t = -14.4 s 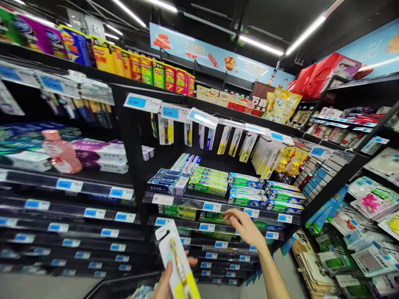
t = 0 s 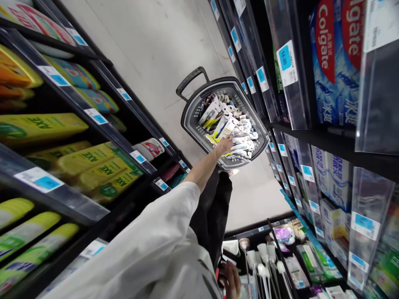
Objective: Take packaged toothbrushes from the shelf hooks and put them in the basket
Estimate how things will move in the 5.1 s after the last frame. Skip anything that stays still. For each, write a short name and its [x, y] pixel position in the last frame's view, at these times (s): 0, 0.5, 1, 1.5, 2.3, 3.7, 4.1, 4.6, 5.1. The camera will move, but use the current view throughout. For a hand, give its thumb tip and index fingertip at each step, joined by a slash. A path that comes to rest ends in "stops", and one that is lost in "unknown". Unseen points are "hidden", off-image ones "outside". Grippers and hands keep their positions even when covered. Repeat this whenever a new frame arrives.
yellow and white pack with blue toothbrush: [224, 131] [213, 141] outside hidden hidden hidden hidden hidden hidden
left hand: [230, 148]/[233, 147] [219, 155]/[225, 156] unknown

